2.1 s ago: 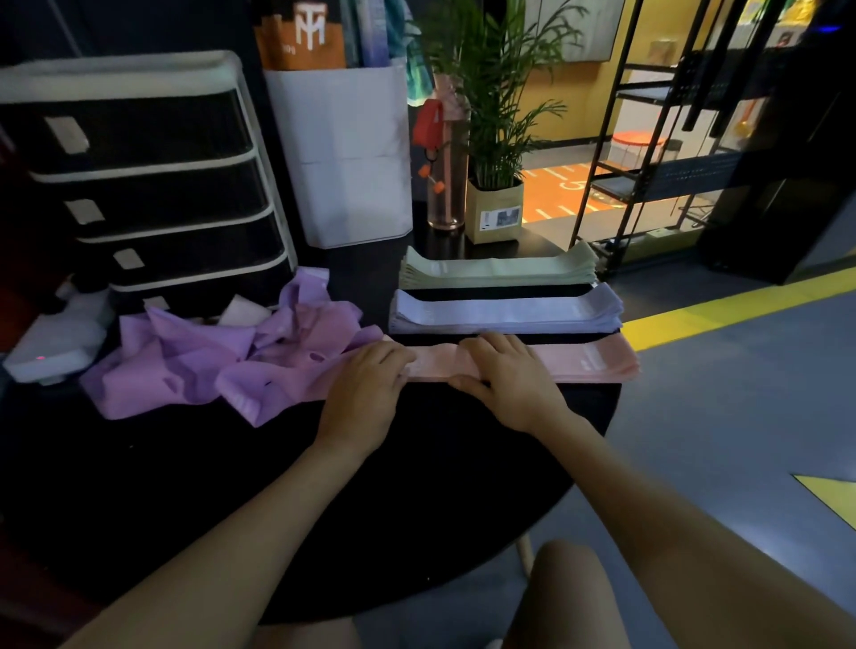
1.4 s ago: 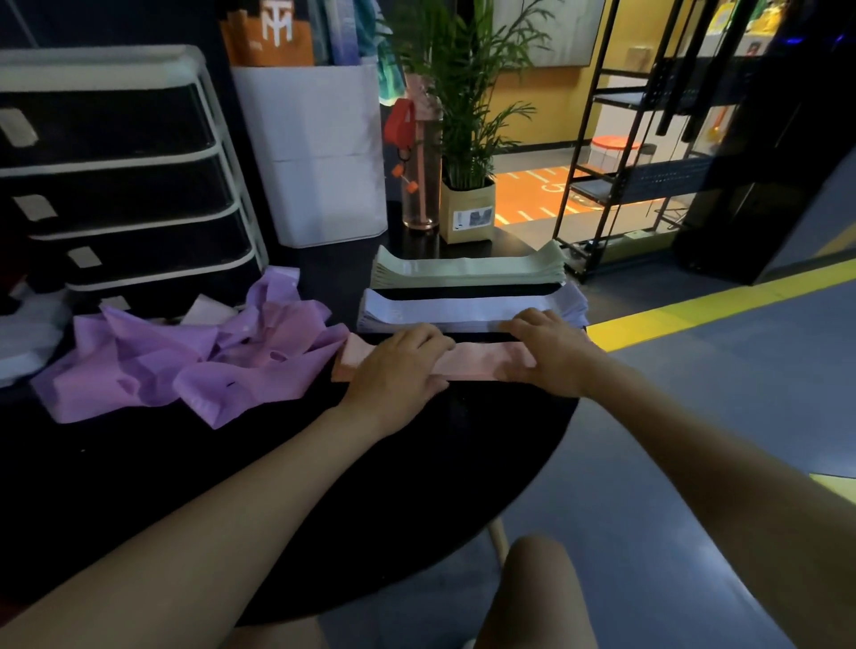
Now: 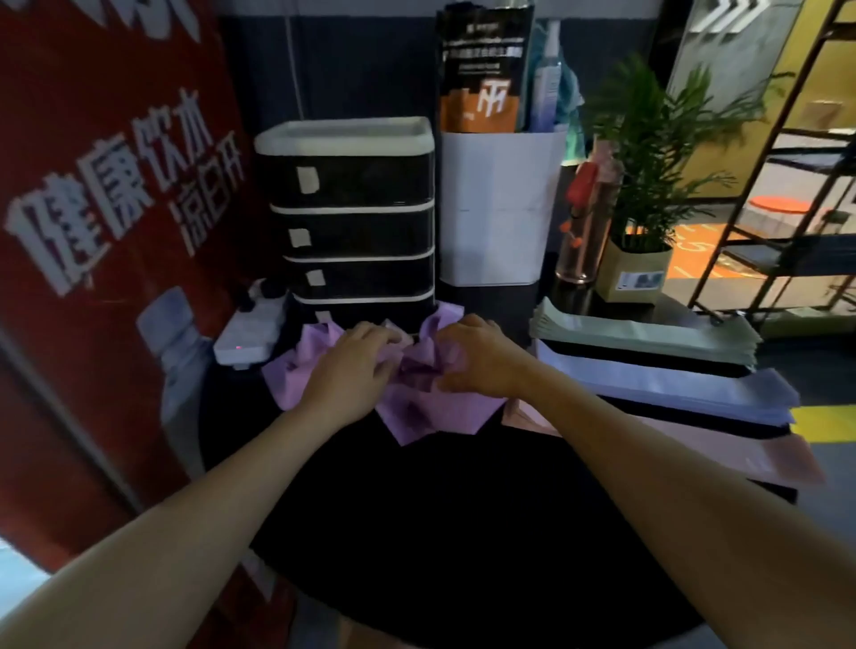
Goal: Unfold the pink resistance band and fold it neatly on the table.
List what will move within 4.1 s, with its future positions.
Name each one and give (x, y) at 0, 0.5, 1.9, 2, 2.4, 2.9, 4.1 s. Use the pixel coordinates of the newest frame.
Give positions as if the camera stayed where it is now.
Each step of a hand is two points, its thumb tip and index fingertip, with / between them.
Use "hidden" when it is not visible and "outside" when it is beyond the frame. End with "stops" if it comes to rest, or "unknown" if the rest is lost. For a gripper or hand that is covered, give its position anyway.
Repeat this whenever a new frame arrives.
pink resistance band: (397, 336) (387, 337) (372, 156) (369, 159) (330, 212) (352, 159) (400, 217)
left hand: (391, 360)/(395, 336) (379, 339)/(371, 354) (305, 53)/(321, 52) (290, 59)/(310, 62) (334, 86)/(356, 95) (308, 171)/(305, 156) (318, 263)/(309, 264)
right hand: (435, 384)/(431, 336) (427, 379)/(438, 370) (388, 126)/(384, 131) (385, 118)/(380, 122) (343, 196)/(349, 176) (421, 185)/(410, 185) (483, 156)/(483, 149)

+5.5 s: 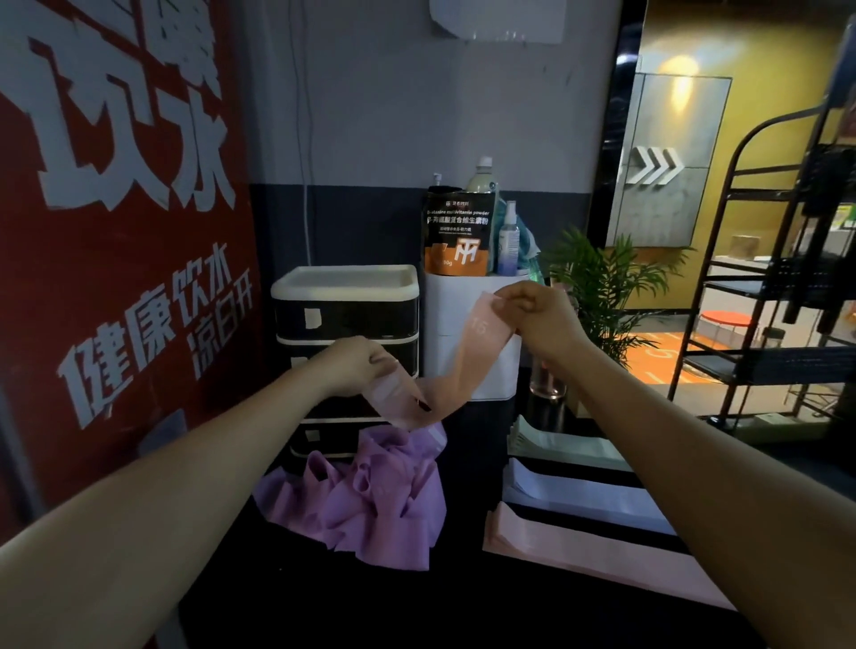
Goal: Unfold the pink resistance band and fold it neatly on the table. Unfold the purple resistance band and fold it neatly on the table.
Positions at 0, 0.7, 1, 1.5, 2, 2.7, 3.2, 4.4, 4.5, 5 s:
pink resistance band: (452, 385) (629, 370) (684, 421) (823, 469) (768, 603) (766, 640) (724, 616) (700, 610) (703, 615) (695, 621)
left hand: (398, 359)/(381, 376) (566, 252)/(563, 241) (598, 289)/(590, 268) (554, 284)/(557, 271) (463, 387)/(459, 383) (498, 504)/(499, 507) (505, 515)/(492, 514) (500, 521)/(502, 502) (500, 519)/(506, 502) (506, 517)/(500, 492)
right hand: (494, 302)/(489, 301) (578, 234)/(575, 231) (607, 264)/(611, 265) (579, 414)/(584, 410) (673, 506)/(673, 510) (759, 547)/(770, 556) (769, 565)/(770, 576) (575, 568)/(577, 531) (579, 562)/(571, 528) (585, 565)/(579, 542)

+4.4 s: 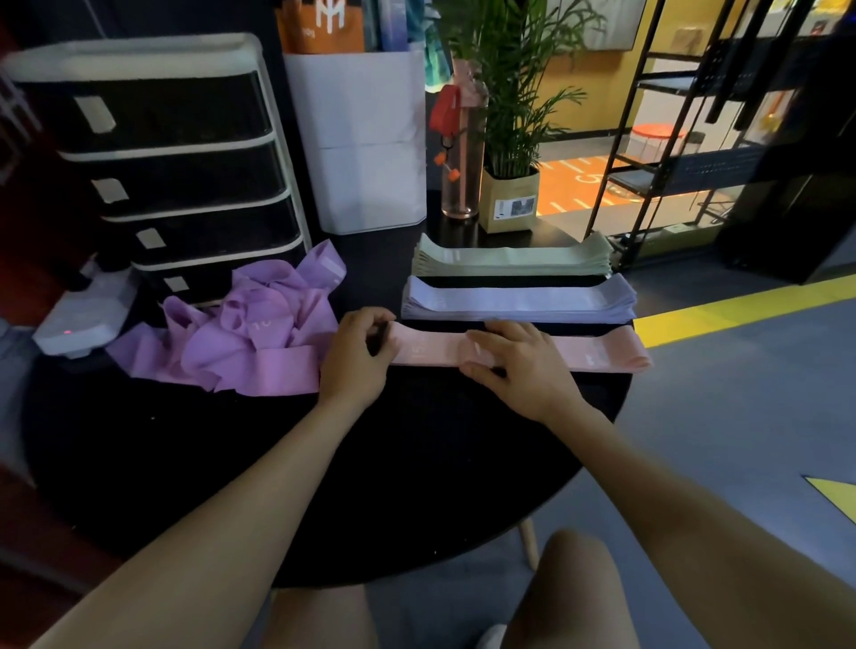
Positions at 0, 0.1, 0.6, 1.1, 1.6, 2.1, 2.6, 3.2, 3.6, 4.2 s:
pink resistance band: (515, 349) (515, 351) (511, 363) (342, 410) stops
purple resistance band: hidden hidden hidden (304, 354) (241, 351) (203, 239) (176, 210) (161, 318) (172, 322) (264, 244)
left hand: (394, 338)/(394, 319) (394, 336)/(399, 320) (399, 333)/(394, 311) (274, 346)/(291, 323) (237, 384)/(225, 344) (150, 240)/(164, 236) (65, 185)/(85, 185) (139, 191)/(157, 196) (152, 182)/(169, 175) (199, 350)/(187, 356)
right hand: (466, 365)/(471, 334) (466, 358)/(465, 332) (475, 361)/(473, 344) (323, 378)/(319, 343) (268, 332)/(277, 343) (270, 224)/(248, 202) (250, 149)/(274, 189) (152, 158)/(187, 201) (158, 181)/(184, 199) (351, 109)/(344, 128)

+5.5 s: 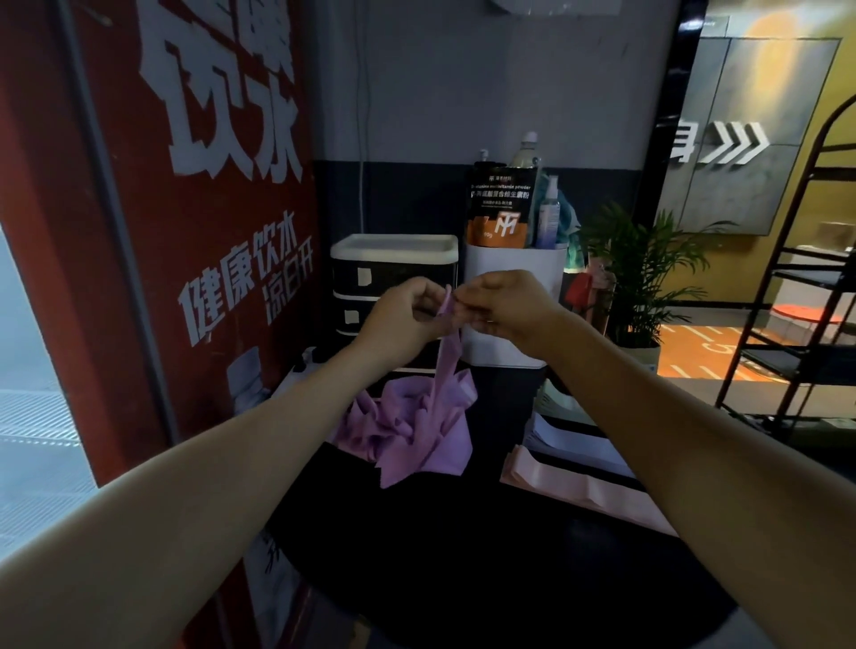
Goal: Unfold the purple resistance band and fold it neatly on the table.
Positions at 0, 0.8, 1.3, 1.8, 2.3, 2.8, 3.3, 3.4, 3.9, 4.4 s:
purple resistance band: (436, 395) (453, 362) (454, 454) (482, 529) (487, 533) (499, 531) stops
purple resistance band: hidden hidden hidden hidden hidden hidden hidden hidden (437, 449) (450, 359)
left hand: (461, 319)/(452, 304) (415, 255)/(424, 254) (349, 388)/(355, 389) (364, 494)/(353, 477) (436, 533)/(440, 510) (419, 515)/(422, 506) (443, 493)/(442, 473) (437, 481)/(435, 460) (426, 454)/(426, 456) (432, 314)/(436, 311)
right hand: (455, 293)/(455, 300) (465, 376)/(468, 375) (538, 495)/(541, 501) (571, 542)/(575, 527) (613, 556)/(625, 557) (622, 542)/(628, 541) (552, 490)/(554, 474) (523, 474)/(524, 460) (442, 455)/(445, 448) (461, 328)/(477, 340)

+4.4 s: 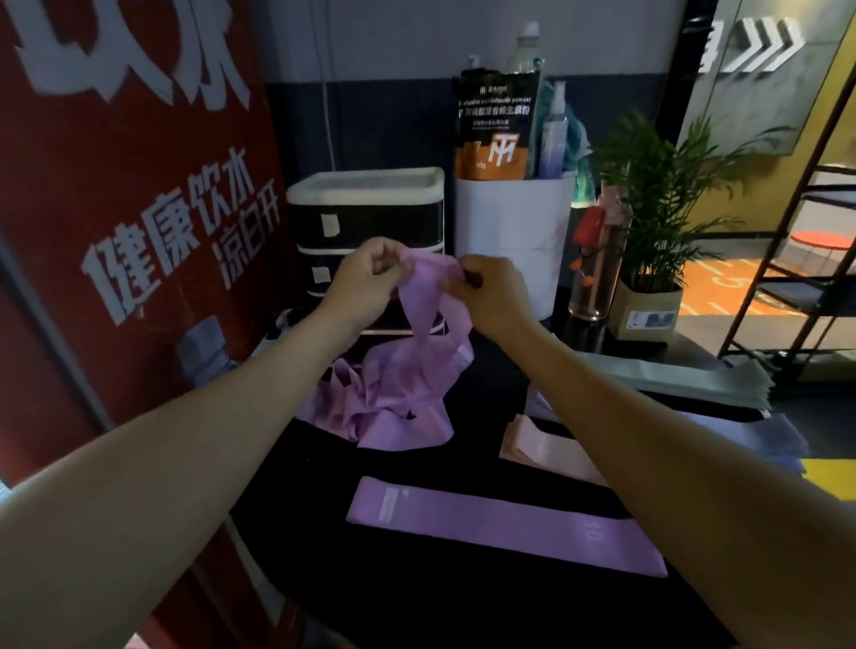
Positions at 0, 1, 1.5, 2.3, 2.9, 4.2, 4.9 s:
purple resistance band: (435, 318) (432, 290) (484, 292) (428, 317) (450, 310) (511, 332) (492, 370)
left hand: (410, 264)/(413, 260) (424, 183)/(417, 171) (450, 231)/(459, 227) (421, 211)/(432, 215) (463, 276)/(462, 264) (395, 358)/(391, 363) (373, 358)/(364, 354)
right hand: (447, 278)/(467, 294) (447, 212)/(428, 194) (486, 212)/(462, 199) (441, 199)/(450, 233) (463, 185)/(471, 223) (651, 275)/(641, 282) (645, 347)/(640, 366)

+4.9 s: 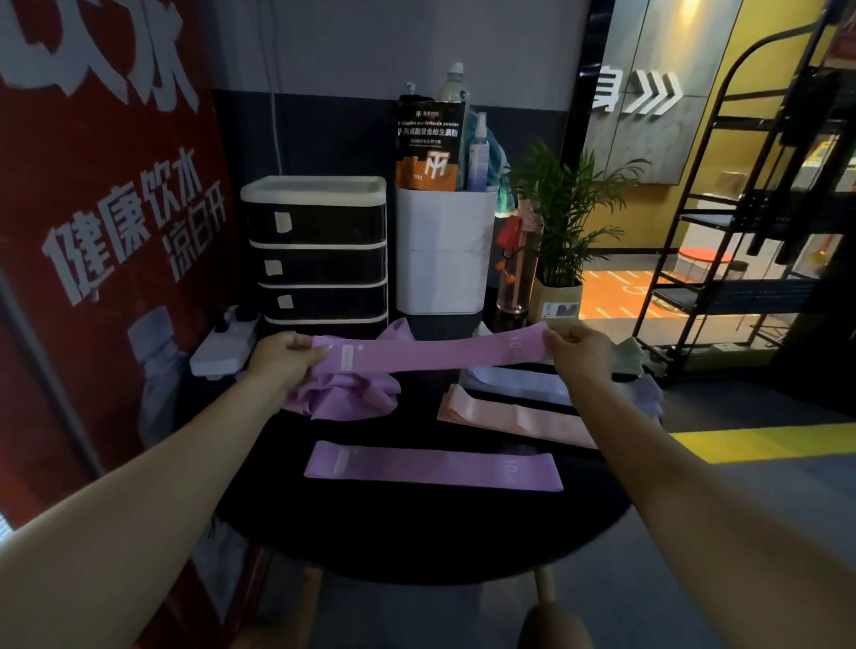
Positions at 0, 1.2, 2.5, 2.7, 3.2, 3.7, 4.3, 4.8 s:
purple resistance band: (431, 355) (432, 472) (449, 478) (441, 478) stops
purple resistance band: hidden hidden hidden hidden (366, 402) (354, 334) (331, 301) (361, 318)
left hand: (327, 348)/(319, 345) (321, 442)/(314, 446) (454, 466)/(451, 438) (418, 428)/(417, 404) (349, 402)/(352, 383) (353, 319)/(349, 320) (320, 252)/(325, 252) (356, 254)/(370, 261)
right hand: (547, 332)/(544, 348) (563, 468)/(561, 483) (541, 455)/(548, 447) (484, 426)/(490, 412) (385, 404)/(389, 405) (358, 297)/(355, 300) (368, 250)/(362, 260) (376, 229)/(363, 240)

